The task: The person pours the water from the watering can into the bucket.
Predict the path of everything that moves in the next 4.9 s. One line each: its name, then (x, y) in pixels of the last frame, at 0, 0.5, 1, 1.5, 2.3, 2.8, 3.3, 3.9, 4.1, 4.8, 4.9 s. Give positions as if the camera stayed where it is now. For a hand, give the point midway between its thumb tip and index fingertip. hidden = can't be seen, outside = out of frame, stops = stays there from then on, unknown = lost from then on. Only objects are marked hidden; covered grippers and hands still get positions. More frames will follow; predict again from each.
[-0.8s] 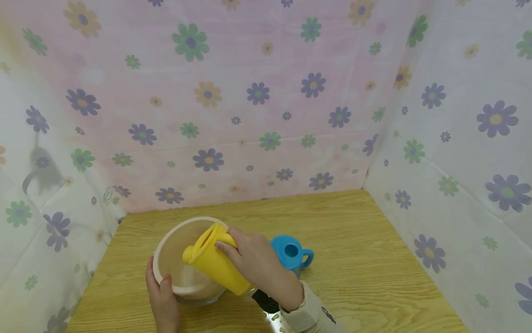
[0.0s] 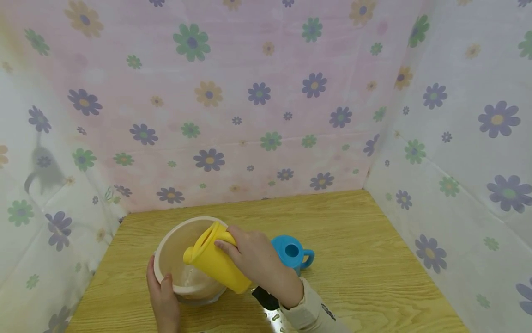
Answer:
yellow watering can: (220, 260) (220, 261) (220, 261) (217, 261) (231, 265) (243, 276) (249, 285) (251, 287) stops
right hand: (227, 246) (228, 247) (227, 246) (223, 247) (243, 252) (265, 269) (274, 277) (276, 281) stops

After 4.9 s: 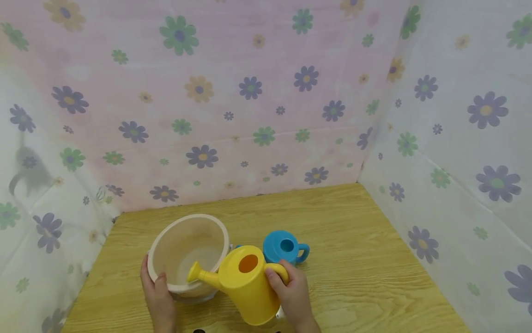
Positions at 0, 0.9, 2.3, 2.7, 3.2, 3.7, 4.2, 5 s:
yellow watering can: (249, 285) (255, 282) (296, 259) (304, 228) (311, 206) (299, 217) (285, 217) (274, 217)
right hand: (275, 275) (281, 274) (333, 264) (338, 242) (331, 222) (320, 230) (303, 227) (293, 213)

